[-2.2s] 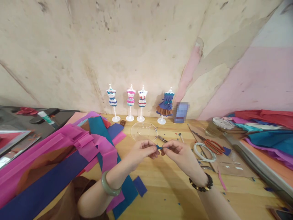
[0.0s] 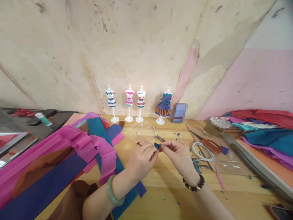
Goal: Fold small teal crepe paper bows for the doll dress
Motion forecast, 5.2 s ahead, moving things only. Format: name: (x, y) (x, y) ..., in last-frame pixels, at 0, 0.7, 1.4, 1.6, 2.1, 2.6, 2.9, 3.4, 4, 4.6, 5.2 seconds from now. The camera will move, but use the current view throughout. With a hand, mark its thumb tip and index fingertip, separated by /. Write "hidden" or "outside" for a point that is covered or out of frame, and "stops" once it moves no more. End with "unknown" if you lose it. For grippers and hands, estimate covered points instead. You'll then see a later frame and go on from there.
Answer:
small teal crepe paper bow: (158, 146) (155, 148) (148, 138) (145, 139) (146, 142) (152, 149) (152, 154) stops
white tape roll with loose tail: (202, 152) (202, 152) (202, 152) (202, 152) (202, 152) (202, 152) (207, 148) (199, 153) (196, 156) stops
left hand: (156, 151)/(159, 155) (155, 151)/(159, 148) (145, 138)/(146, 141) (143, 138)/(144, 142) (145, 141)/(144, 147) (149, 150)/(152, 152) (156, 155)/(158, 154) (185, 171)/(183, 172) (183, 182)/(178, 181) (181, 178)/(176, 166) (180, 184)/(183, 180)
right hand: (160, 145)/(161, 147) (158, 149)/(158, 150) (172, 137)/(170, 133) (176, 134)/(173, 132) (201, 150)/(195, 152) (196, 172)/(199, 179) (197, 172)/(197, 177) (184, 185)/(180, 188) (179, 177)/(177, 181) (183, 177)/(179, 180) (188, 166)/(184, 166)

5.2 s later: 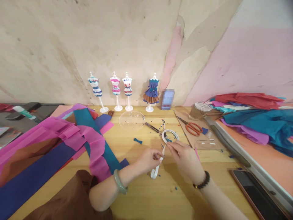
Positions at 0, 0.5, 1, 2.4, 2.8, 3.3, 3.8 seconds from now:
white tape roll with loose tail: (170, 136) (166, 138) (166, 138) (167, 134) (162, 131) stops
left hand: (161, 161)/(165, 158) (161, 165)/(166, 163) (160, 152)/(159, 152) (153, 141)/(151, 143) (151, 140)/(149, 141) (153, 144)/(152, 143) (153, 145)/(151, 143)
right hand: (168, 146)/(165, 147) (162, 139)/(163, 142) unknown

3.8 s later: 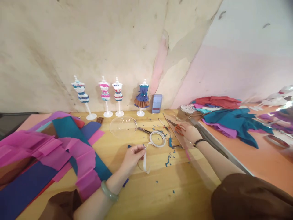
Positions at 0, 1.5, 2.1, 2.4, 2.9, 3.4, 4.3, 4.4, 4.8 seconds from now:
white tape roll with loose tail: (157, 139) (152, 145) (154, 145) (154, 146) (153, 146) (153, 146) (154, 145) stops
small black-handled snips: (144, 130) (150, 149) (152, 145) (148, 155) (146, 154) (145, 153) (176, 149) (178, 148) (176, 139)
left hand: (149, 151)/(146, 150) (150, 153)/(150, 151) (151, 156)/(150, 148) (150, 155)/(149, 146) (151, 157)/(152, 148) (152, 157)/(152, 148) (152, 157)/(148, 143) stops
right hand: (181, 129)/(177, 127) (147, 150)/(148, 153) (151, 144)/(148, 141) (155, 151)/(157, 156) (151, 150)/(155, 156) (151, 152)/(154, 156) (180, 147)/(178, 148) (182, 147)/(180, 146) (180, 139)/(178, 136)

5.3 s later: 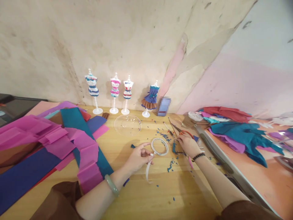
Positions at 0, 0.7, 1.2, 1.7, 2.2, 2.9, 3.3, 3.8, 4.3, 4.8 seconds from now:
small black-handled snips: (174, 136) (181, 143) (186, 148) stops
left hand: (156, 158)/(151, 144) (156, 159)/(151, 144) (156, 159)/(151, 145) (156, 160)/(152, 145) (156, 161)/(152, 145) (156, 161)/(151, 143) (155, 161)/(151, 143) (156, 161)/(151, 143) (157, 161)/(147, 139) (157, 162)/(144, 138)
right hand: (179, 139)/(177, 139) (181, 137)/(177, 138) (164, 128)/(164, 128) unknown

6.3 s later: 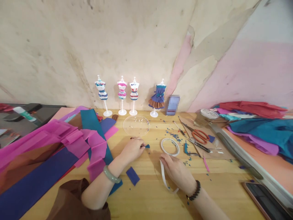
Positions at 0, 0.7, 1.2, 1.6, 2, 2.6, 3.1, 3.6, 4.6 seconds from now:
small teal crepe paper bow: (146, 147) (157, 152) (156, 152) (156, 150) (156, 149) (156, 151) (150, 146) (147, 141) (150, 148)
left hand: (144, 147)/(146, 149) (156, 157)/(161, 157) (156, 157)/(160, 159) (156, 156)/(159, 157) (155, 155)/(158, 158) (152, 156)/(154, 159) (148, 150)/(150, 154) (146, 146)/(148, 149) (147, 151)/(149, 148)
right hand: (163, 158)/(160, 160) (164, 159)/(159, 156) (163, 159)/(158, 156) (163, 159)/(160, 148) (164, 156)/(166, 142) (169, 153)/(166, 145) (167, 154)/(166, 148) (173, 152)/(167, 147) (153, 147)/(154, 128)

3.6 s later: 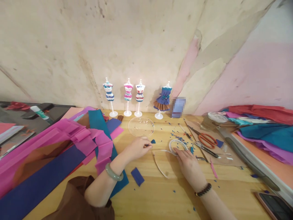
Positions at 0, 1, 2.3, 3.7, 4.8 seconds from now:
small teal crepe paper bow: (152, 142) (156, 148) (157, 147) (155, 149) (156, 150)
left hand: (151, 147)/(153, 150) (153, 152)/(155, 149) (156, 149)/(159, 150) (153, 150)/(155, 153) (152, 152)/(154, 153)
right hand: (178, 155)/(172, 150) (159, 148)/(159, 129) (162, 148)/(161, 130) (159, 151)/(154, 151) (158, 152)/(152, 150)

